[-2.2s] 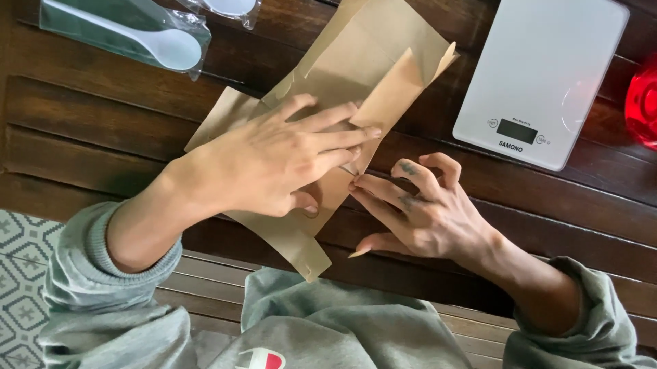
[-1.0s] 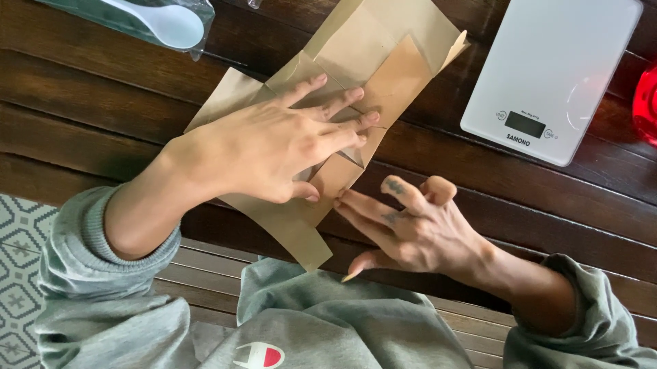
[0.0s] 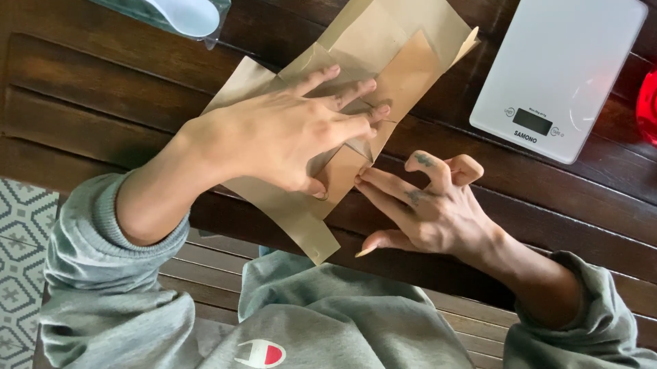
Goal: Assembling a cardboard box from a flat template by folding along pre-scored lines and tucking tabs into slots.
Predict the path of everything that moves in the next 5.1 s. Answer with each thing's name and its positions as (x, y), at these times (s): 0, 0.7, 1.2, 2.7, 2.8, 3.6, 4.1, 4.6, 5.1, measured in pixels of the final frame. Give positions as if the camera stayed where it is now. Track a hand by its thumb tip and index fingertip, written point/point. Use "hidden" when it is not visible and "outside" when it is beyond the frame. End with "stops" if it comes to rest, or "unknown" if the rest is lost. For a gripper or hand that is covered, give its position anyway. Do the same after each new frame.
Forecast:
left hand: (320, 197)/(370, 132) (319, 199)/(372, 130) (318, 197)/(373, 131) (319, 198)/(373, 130) (320, 197)/(375, 129) (321, 193)/(375, 130) (332, 172)/(380, 129) (343, 167)/(385, 128) (343, 163)/(383, 123)
right hand: (357, 253)/(361, 177) (351, 284)/(328, 214) (358, 263)/(351, 197) (346, 280)/(327, 213) (348, 276)/(331, 208) (347, 276)/(341, 202) (343, 294)/(340, 209) (331, 294)/(333, 215) (354, 254)/(366, 187)

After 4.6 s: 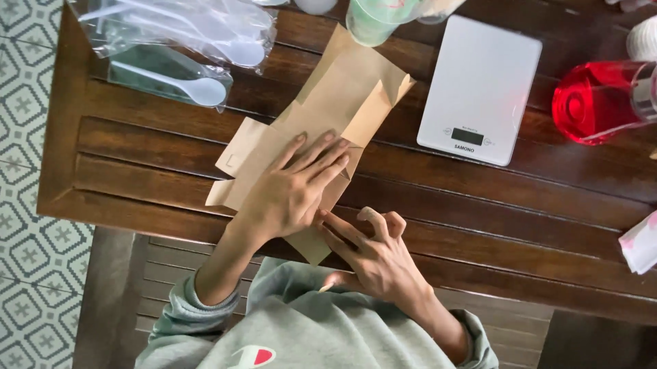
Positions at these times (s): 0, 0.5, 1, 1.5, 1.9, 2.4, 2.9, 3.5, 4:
left hand: (322, 188)/(349, 155) (322, 184)/(347, 152) (334, 179)/(349, 157) (331, 182)/(347, 161) (319, 196)/(330, 173) (304, 240)/(300, 188) (306, 220)/(316, 193) (292, 221)/(317, 204) (295, 223)/(315, 202)
right hand: (321, 285)/(319, 225) (334, 251)/(343, 201) (335, 255)/(348, 189) (327, 278)/(325, 216) (333, 281)/(340, 253) (311, 273)/(307, 231) (301, 264)/(302, 227) (293, 283)/(293, 251) (304, 275)/(304, 237)

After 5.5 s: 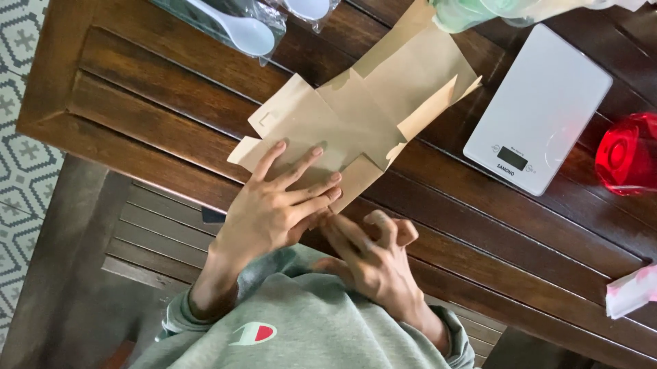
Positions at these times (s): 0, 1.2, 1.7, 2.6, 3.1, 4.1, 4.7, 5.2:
brown cardboard box template: (357, 121) (351, 123) (349, 139) (351, 138) (350, 139) (339, 146) stops
white digital kitchen scale: (538, 109) (538, 109) (538, 109) (538, 109) (538, 109) (538, 109) (532, 114) (518, 116)
left hand: (311, 207)/(344, 191) (323, 212)/(339, 195) (320, 225)/(335, 210) (318, 225)/(335, 210) (302, 228)/(332, 210) (386, 193)/(390, 178) (513, 132)/(525, 72) (465, 166)/(525, 79)
right hand: (319, 264)/(325, 221) (320, 263)/(328, 225) (311, 280)/(317, 244) (306, 288)/(308, 254) (332, 252)/(345, 218) (545, 211)/(567, 197) (536, 180)/(584, 139) (505, 191)/(563, 147)

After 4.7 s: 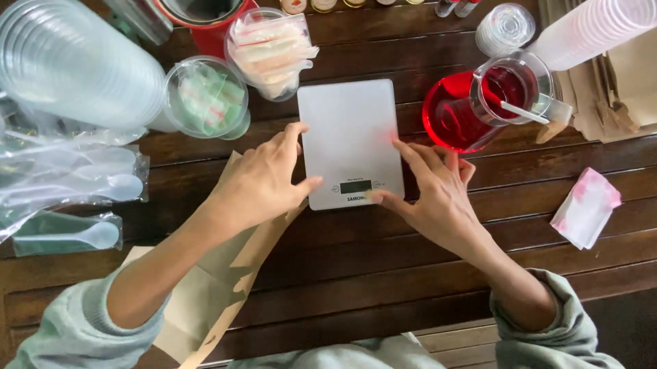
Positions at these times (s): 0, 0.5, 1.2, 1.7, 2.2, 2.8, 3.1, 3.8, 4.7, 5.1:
white digital kitchen scale: (351, 144) (352, 145) (360, 117) (355, 100) (353, 90) (352, 82) (353, 81) (352, 82) (321, 138) (321, 138)
left hand: (320, 182)/(303, 133) (323, 218)/(314, 132) (328, 186)/(322, 113) (327, 168)/(319, 109) (324, 158)/(320, 108) (321, 152)/(319, 108) (323, 152)/(319, 109) (324, 155)/(319, 109) outside/(178, 321) (239, 347)/(243, 330)
right hand: (372, 200)/(394, 142) (373, 214)/(391, 153) (378, 181)/(394, 135) (373, 162)/(398, 113) (371, 155)/(396, 100) (377, 143)/(391, 91) (380, 140)/(389, 88) (377, 144)/(393, 90) (302, 277)/(295, 240) (285, 268)/(279, 225)

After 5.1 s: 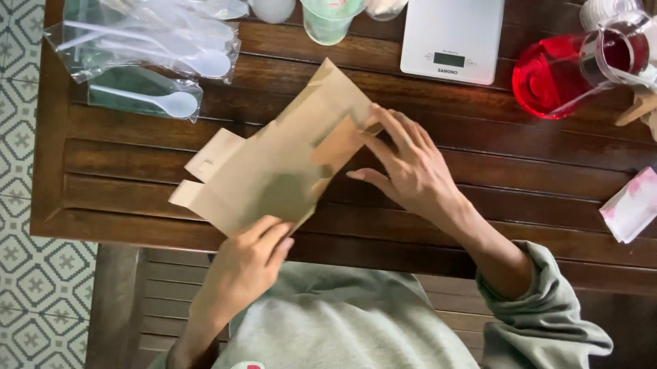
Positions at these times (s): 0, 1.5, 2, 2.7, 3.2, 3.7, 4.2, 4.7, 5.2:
brown cardboard box template: (282, 159) (326, 143) (327, 147) (345, 184) (432, 186) (442, 175) (448, 171) (446, 168) (441, 161)
left hand: (289, 239)/(294, 227) (329, 200)/(329, 192) (326, 200)/(325, 196) (335, 246)/(335, 237) (384, 235)/(406, 231) (398, 217)/(423, 207) (405, 214)/(424, 205) (400, 209)/(422, 203) (393, 201)/(411, 196)
right hand: (354, 174)/(360, 131) (323, 241)/(324, 236) (320, 273)/(315, 239) (370, 212)/(386, 179) (463, 189)/(476, 178) (469, 201)/(482, 184) (391, 241)/(399, 227) (393, 240)/(397, 227) (383, 236)/(393, 220)

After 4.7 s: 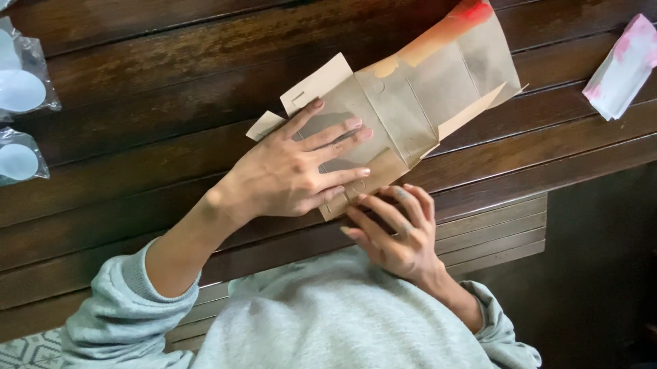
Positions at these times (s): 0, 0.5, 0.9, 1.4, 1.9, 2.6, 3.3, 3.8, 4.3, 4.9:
brown cardboard box template: (388, 115) (379, 110) (378, 110) (375, 113) (378, 112) (347, 131) (310, 148) (311, 139) (313, 139) (316, 148)
left hand: (346, 190)/(369, 172) (333, 185)/(354, 168) (332, 184)/(355, 167) (332, 186)/(355, 167) (334, 183)/(355, 170) (321, 185)/(321, 168) (314, 187)/(303, 177) (348, 183)/(350, 145) (339, 181)/(350, 144) (334, 183)/(346, 163)
right hand: (348, 230)/(349, 211) (335, 232)/(341, 209) (304, 244)/(311, 213) (338, 221)/(349, 201) (369, 201)/(380, 183) (383, 189)/(415, 150) (368, 176)/(369, 102) (377, 143)/(374, 103) (377, 143)/(382, 91) (387, 140)/(389, 87)

